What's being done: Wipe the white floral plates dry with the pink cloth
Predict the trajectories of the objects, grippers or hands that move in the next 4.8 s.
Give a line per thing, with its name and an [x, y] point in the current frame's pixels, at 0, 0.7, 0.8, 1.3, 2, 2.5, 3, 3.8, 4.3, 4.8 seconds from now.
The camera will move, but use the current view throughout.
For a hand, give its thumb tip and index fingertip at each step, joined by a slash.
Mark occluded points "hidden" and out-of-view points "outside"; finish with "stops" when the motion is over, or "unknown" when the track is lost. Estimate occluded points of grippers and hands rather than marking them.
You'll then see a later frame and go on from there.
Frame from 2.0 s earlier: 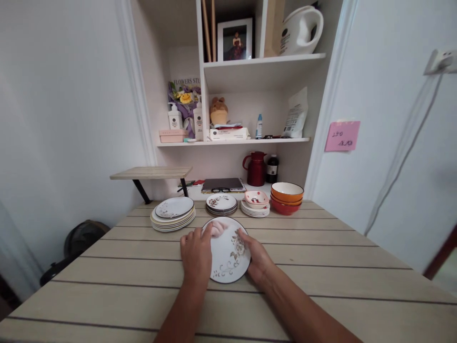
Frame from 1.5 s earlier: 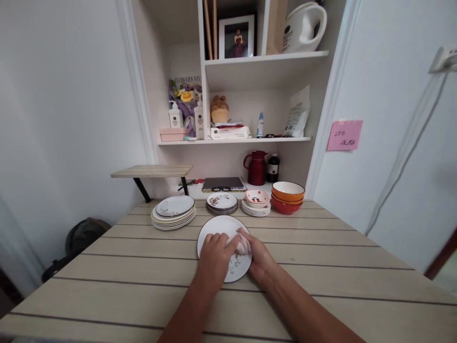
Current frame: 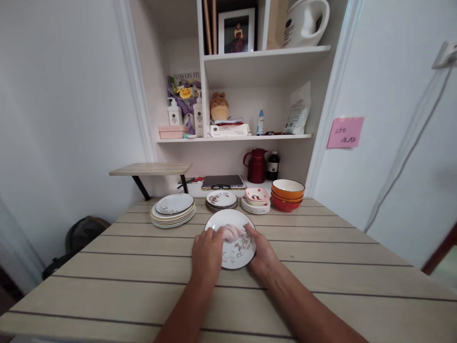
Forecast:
white floral plate: [231, 239] [227, 246] [229, 242] [234, 236] [237, 237] [249, 244] [258, 252] [239, 232] [229, 235] [230, 233]
pink cloth: [230, 233] [219, 228] [226, 232] [239, 244] [242, 244] [255, 245] [251, 249] [255, 196] [217, 231] [237, 205]
left hand: [221, 240]/[225, 231] [211, 235]/[213, 226] [217, 238]/[220, 229] [232, 242]/[227, 216] [209, 235]/[215, 215] [229, 249]/[238, 246] [235, 256]/[248, 253] [237, 243]/[234, 233] [229, 237]/[225, 227] [229, 236]/[227, 227]
right hand: [243, 225]/[232, 227] [237, 228]/[227, 230] [240, 226]/[230, 228] [244, 225]/[232, 225] [245, 224]/[236, 224] [255, 219]/[250, 216] [259, 257]/[249, 249] [256, 203]/[255, 192] [229, 226]/[216, 221] [239, 213]/[237, 199]

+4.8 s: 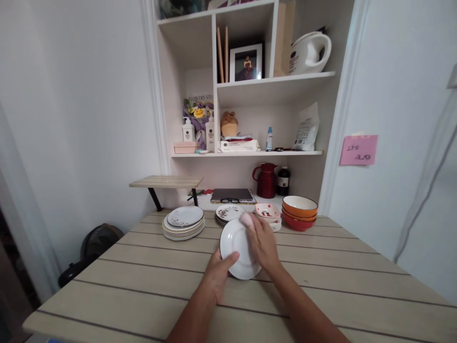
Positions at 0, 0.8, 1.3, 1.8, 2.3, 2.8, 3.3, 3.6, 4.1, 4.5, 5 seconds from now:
white floral plate: [241, 250] [245, 252] [226, 236] [219, 235] [240, 251] [229, 244] [237, 249] [223, 240] [220, 237] [243, 254] [251, 266]
pink cloth: [247, 221] [228, 236] [240, 225] [218, 246] [244, 225] [231, 233] [242, 233] [229, 236] [232, 232] [250, 226] [235, 234]
left hand: [240, 253]/[237, 243] [239, 255]/[237, 240] [219, 242]/[216, 231] [213, 241]/[213, 233] [230, 251]/[232, 242] [222, 244]/[222, 235] [227, 246]/[228, 238] [213, 240]/[215, 232] [210, 239]/[212, 231] [231, 250]/[234, 244] [240, 260]/[241, 250]
right hand: [250, 229]/[247, 214] [237, 236]/[228, 227] [248, 230]/[242, 221] [226, 250]/[218, 245] [250, 231]/[243, 225] [236, 242]/[229, 242] [248, 232]/[242, 226] [234, 244]/[229, 241] [242, 239]/[234, 236] [256, 229]/[250, 223] [231, 248]/[224, 247]

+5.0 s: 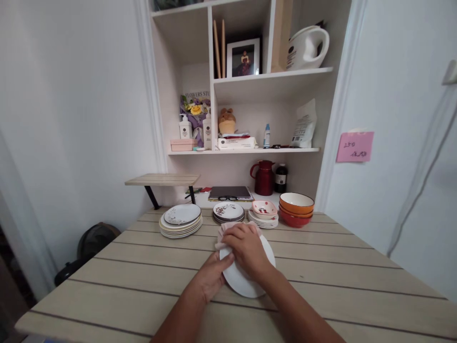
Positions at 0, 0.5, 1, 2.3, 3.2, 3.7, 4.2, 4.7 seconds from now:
white floral plate: [247, 263] [239, 253] [218, 238] [204, 226] [207, 224] [254, 259] [244, 243] [252, 240]
pink cloth: [232, 232] [242, 224] [224, 234] [248, 248] [263, 232] [251, 240] [236, 237] [243, 239]
left hand: [236, 257]/[238, 247] [227, 246]/[232, 243] [208, 237]/[212, 233] [201, 234]/[194, 224] [210, 238]/[206, 231] [250, 272]/[259, 266] [241, 260]/[247, 253] [249, 272]/[251, 266]
right hand: [227, 245]/[221, 244] [248, 232]/[239, 228] [228, 249]/[223, 249] [251, 230]/[250, 226] [272, 221]/[277, 218] [261, 228]/[258, 227] [255, 234]/[245, 238] [259, 239]/[251, 237]

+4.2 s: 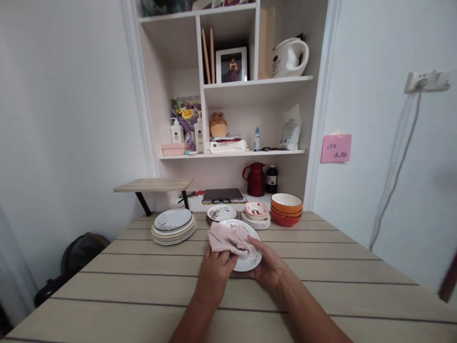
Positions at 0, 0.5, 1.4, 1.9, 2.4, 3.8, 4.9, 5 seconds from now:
pink cloth: [230, 240] [237, 242] [235, 243] [234, 249] [220, 245] [224, 250] [240, 260] [246, 264]
left hand: [236, 263]/[241, 256] [244, 275]/[245, 269] [234, 261]/[234, 239] [234, 266]/[247, 252] [218, 256]/[225, 243] [221, 261]/[227, 245] [234, 272]/[247, 258] [240, 277]/[255, 263]
right hand: [248, 237]/[240, 241] [253, 241]/[245, 239] [251, 237]/[238, 237] [245, 238]/[234, 242] [243, 238]/[231, 241] [244, 238]/[233, 241] [245, 238]/[233, 242] [246, 239]/[231, 245]

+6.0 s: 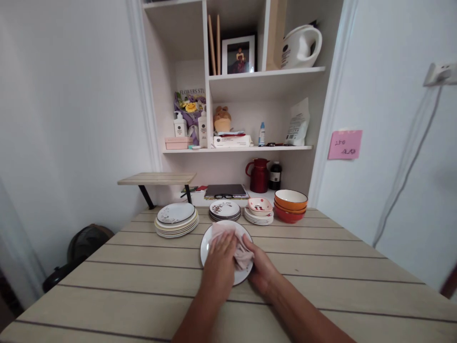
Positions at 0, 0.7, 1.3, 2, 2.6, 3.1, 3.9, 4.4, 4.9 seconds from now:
white floral plate: [227, 252] [230, 247] [237, 242] [236, 243] [231, 250] [232, 247] [235, 243] [243, 238] [233, 247]
pink cloth: [232, 243] [235, 243] [226, 236] [222, 236] [218, 232] [235, 241] [236, 241] [237, 242] [223, 237]
left hand: [230, 256]/[238, 239] [231, 256]/[242, 242] [234, 252]/[236, 240] [232, 251]/[235, 241] [230, 250]/[232, 236] [242, 260]/[250, 250] [244, 260]/[250, 247] [243, 260]/[247, 252] [238, 253]/[240, 242]
right hand: [240, 236]/[230, 239] [246, 232]/[235, 235] [251, 230]/[236, 232] [250, 230]/[238, 233] [245, 232]/[233, 236] [248, 231]/[235, 236] [251, 230]/[238, 234] [257, 228]/[243, 233] [247, 233]/[235, 236]

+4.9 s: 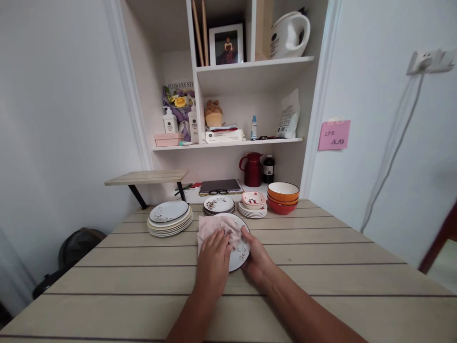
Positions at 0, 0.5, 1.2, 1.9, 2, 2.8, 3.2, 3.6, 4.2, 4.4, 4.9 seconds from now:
white floral plate: [226, 242] [226, 240] [234, 237] [235, 236] [235, 236] [236, 235] [234, 237] [235, 232] [233, 237] [238, 234] [226, 244]
pink cloth: [216, 233] [229, 235] [233, 240] [231, 240] [233, 239] [235, 238] [222, 236] [233, 237] [219, 237] [232, 239] [214, 233]
left hand: [231, 248]/[233, 237] [240, 256]/[246, 242] [242, 261]/[247, 247] [242, 260]/[244, 244] [245, 264]/[248, 245] [248, 267]/[248, 244] [240, 257]/[235, 236] [246, 263]/[247, 243] [233, 250]/[230, 235] [243, 258]/[243, 242] [230, 246]/[226, 229]
right hand: [240, 227]/[228, 231] [241, 225]/[228, 231] [247, 226]/[236, 228] [248, 227]/[237, 228] [247, 227]/[236, 229] [248, 226]/[236, 228] [245, 227]/[236, 227] [248, 224]/[237, 227] [245, 226]/[234, 227] [249, 224]/[237, 227] [238, 228]/[228, 231]

